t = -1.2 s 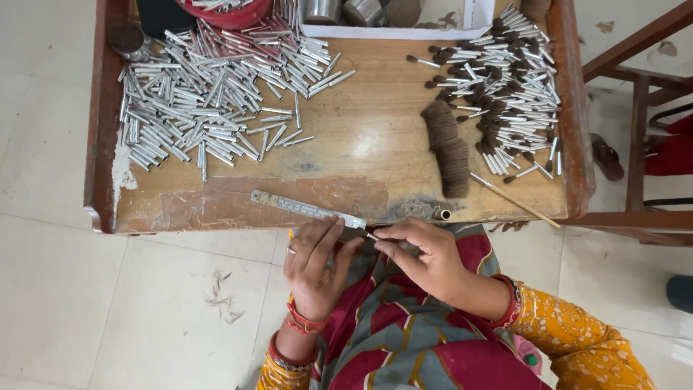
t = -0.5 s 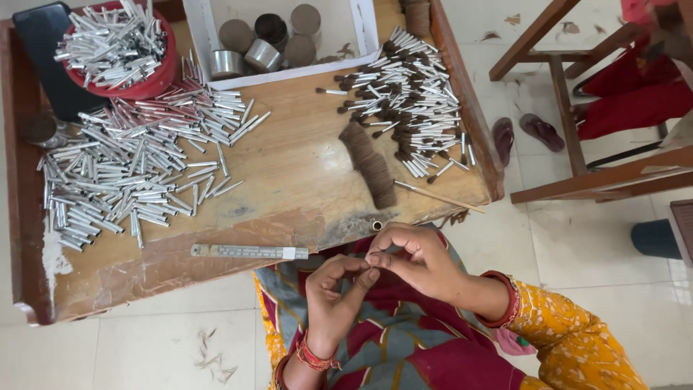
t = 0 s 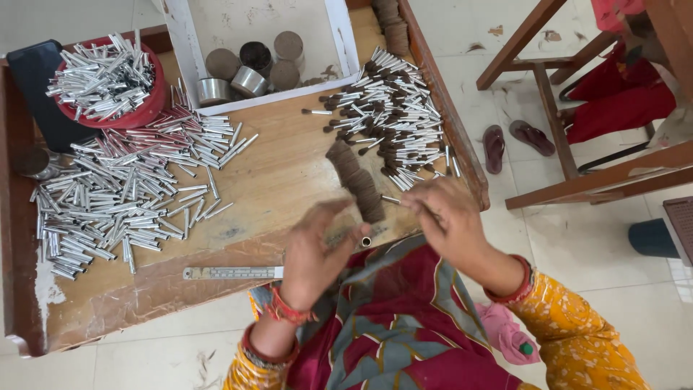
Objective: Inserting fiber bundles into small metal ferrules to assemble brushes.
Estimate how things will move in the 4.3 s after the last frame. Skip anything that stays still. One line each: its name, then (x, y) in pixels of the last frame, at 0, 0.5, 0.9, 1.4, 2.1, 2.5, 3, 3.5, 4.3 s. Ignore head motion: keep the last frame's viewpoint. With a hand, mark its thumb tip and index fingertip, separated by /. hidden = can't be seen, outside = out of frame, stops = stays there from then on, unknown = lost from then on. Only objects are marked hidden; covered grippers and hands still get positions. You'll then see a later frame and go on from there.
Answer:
small tuft of brown fibers: hidden hidden hidden hidden hidden (368, 256) (383, 277) (336, 265) (361, 245)
left hand: (366, 227)/(348, 202) (358, 195)/(346, 152) (371, 215)/(351, 145) (370, 218)/(350, 150) (339, 223)/(316, 184) (362, 266)/(359, 251) (372, 276)/(373, 277) (339, 257)/(340, 256) (359, 252)/(359, 239)
right hand: (407, 209)/(405, 203) (406, 235)/(383, 221) (402, 235)/(383, 221) (387, 234)/(380, 225) (391, 246)/(376, 230) (386, 264)/(380, 250) (384, 288)/(377, 262) (390, 256)/(387, 249) (378, 250)/(368, 234)

